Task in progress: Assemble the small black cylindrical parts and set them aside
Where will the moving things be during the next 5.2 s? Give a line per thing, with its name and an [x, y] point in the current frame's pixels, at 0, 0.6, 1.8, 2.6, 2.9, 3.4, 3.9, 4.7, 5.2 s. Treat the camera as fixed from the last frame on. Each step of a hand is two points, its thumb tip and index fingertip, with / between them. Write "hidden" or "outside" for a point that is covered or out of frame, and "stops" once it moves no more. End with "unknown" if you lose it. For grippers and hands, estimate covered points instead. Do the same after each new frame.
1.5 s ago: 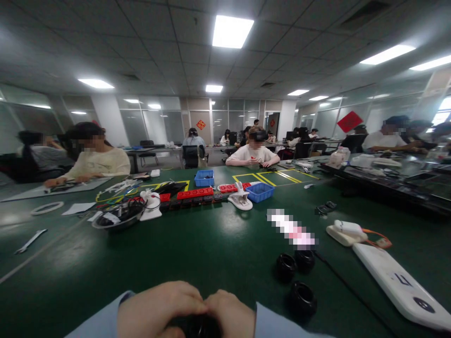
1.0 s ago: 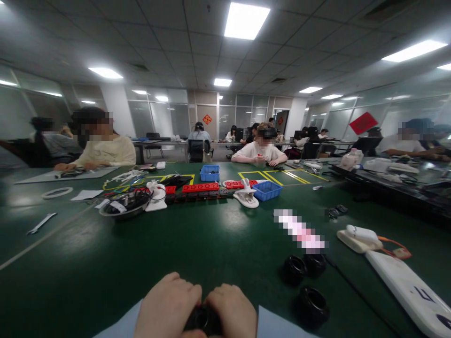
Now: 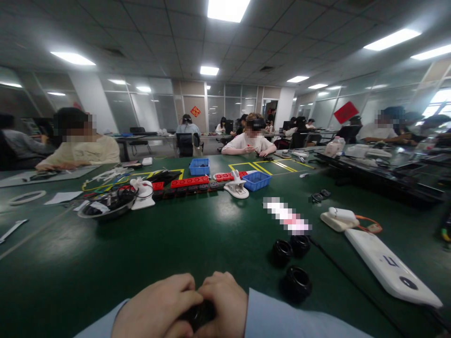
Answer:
black cylindrical body: [198, 315] [195, 313] [197, 310] [192, 322] [196, 312] [194, 314] [190, 322] [195, 312] [192, 327]
small black ring: [199, 314] [195, 311] hidden [194, 319] [194, 309] [192, 308] [190, 317] [193, 310] [195, 324]
left hand: [183, 330]/[202, 315] [202, 319]/[197, 294] unknown

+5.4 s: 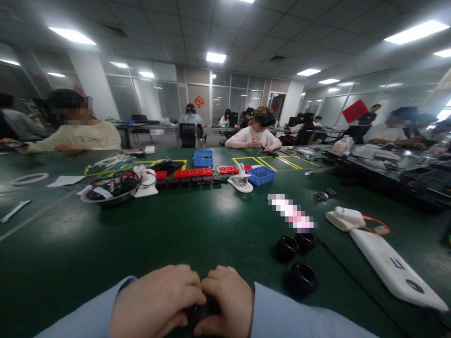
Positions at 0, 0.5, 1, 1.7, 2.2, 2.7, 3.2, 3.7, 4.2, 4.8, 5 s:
black cylindrical body: [197, 315] [204, 305] [201, 302] [199, 311] [203, 302] [198, 305] [197, 314] [201, 304] [198, 302] [198, 313] [200, 309]
small black ring: [198, 311] [203, 302] [201, 299] [200, 308] [202, 299] [195, 296] [199, 312] [200, 301] [196, 296] [198, 309] [200, 306]
left hand: [181, 314]/[206, 315] [199, 306]/[191, 302] [211, 303]/[190, 295] [189, 321]/[200, 309] [199, 302]/[187, 297] [207, 294]/[186, 286] [170, 318]/[205, 318] [196, 306]/[189, 299] [207, 295]/[183, 291] [176, 316]/[201, 315] [185, 317]/[195, 310]

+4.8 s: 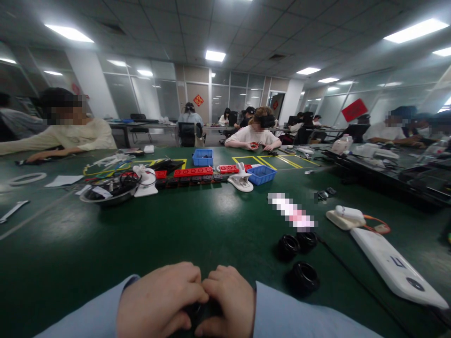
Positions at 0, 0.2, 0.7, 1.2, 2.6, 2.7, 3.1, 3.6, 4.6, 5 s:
black cylindrical body: [199, 313] [201, 309] [185, 301] [170, 293] [173, 298] [177, 298] [180, 319] [178, 308] [181, 320] [174, 309]
small black ring: [200, 309] [201, 306] [187, 298] [174, 290] [175, 295] [177, 294] [183, 316] [182, 305] [184, 317] [180, 307]
left hand: [178, 316]/[203, 315] [187, 318]/[197, 310] [195, 282]/[177, 281] [166, 308]/[177, 276] [184, 307]/[173, 282] [178, 308]/[178, 272] [160, 336]/[187, 316] [174, 324]/[186, 298] outside/[186, 314] [178, 325]/[174, 303]
right hand: outside/[203, 305] outside/[203, 304] [181, 322]/[188, 287] [182, 314]/[179, 288] [171, 329]/[182, 301] [175, 333]/[181, 303] outside/[187, 312] outside/[184, 306] outside/[187, 315] outside/[185, 306]

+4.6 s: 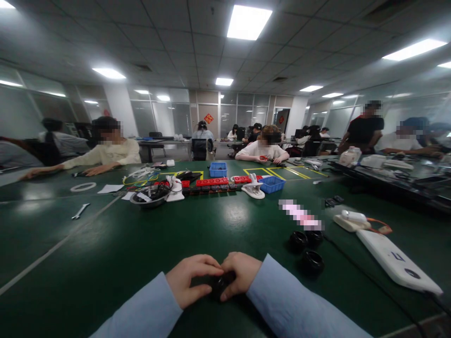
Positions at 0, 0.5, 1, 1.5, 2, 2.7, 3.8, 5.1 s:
black cylindrical body: [220, 284] [212, 278] [211, 274] [211, 276] [214, 280] [217, 276] [216, 284] [216, 291]
small black ring: [221, 282] [217, 277] [215, 272] [215, 273] [215, 275] [220, 274] [219, 282] [218, 289]
left hand: [210, 288]/[225, 275] [217, 287]/[213, 273] [220, 282]/[214, 272] [220, 281]/[214, 272] [219, 281]/[218, 251] [215, 284]/[219, 270] [215, 291]/[219, 278] [208, 296]/[224, 281]
right hand: [221, 303]/[221, 286] [216, 303]/[219, 280] [308, 211]/[292, 203] [312, 179]/[307, 183] [229, 306]/[228, 254] [216, 300]/[222, 278] [217, 308]/[218, 284] [217, 313]/[218, 291]

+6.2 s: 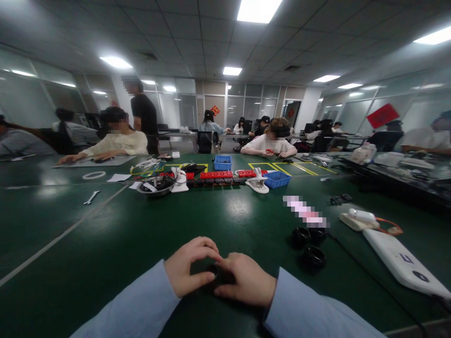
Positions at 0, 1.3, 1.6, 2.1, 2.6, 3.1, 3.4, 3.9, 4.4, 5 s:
black cylindrical body: [215, 274] [213, 273] [214, 280] [214, 269] [209, 268] [204, 255] [204, 254] [206, 259] [247, 314] [354, 274]
small black ring: [216, 272] [215, 271] [217, 278] [217, 268] [217, 265] [233, 240] [233, 253] stops
left hand: [214, 276]/[222, 262] [220, 278]/[218, 259] [211, 287]/[224, 270] [219, 287]/[214, 257] [215, 286]/[217, 264] [210, 264]/[208, 252] [209, 264]/[209, 251] [202, 279]/[202, 236] [193, 296]/[201, 240] [194, 294]/[201, 239]
right hand: [216, 297]/[217, 277] [217, 294]/[218, 275] [218, 299]/[218, 281] [213, 296]/[217, 263] [210, 280]/[212, 259] [232, 252]/[228, 240] [230, 266]/[229, 239] [202, 268]/[204, 252] [250, 323]/[240, 309] [353, 271]/[348, 264]

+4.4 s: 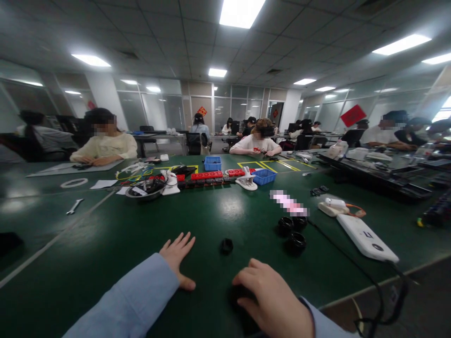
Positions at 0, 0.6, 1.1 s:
black cylindrical body: [241, 295] [329, 252] [313, 240]
right hand: [244, 302]/[234, 291] [328, 249]/[324, 244] [314, 239]/[313, 234]

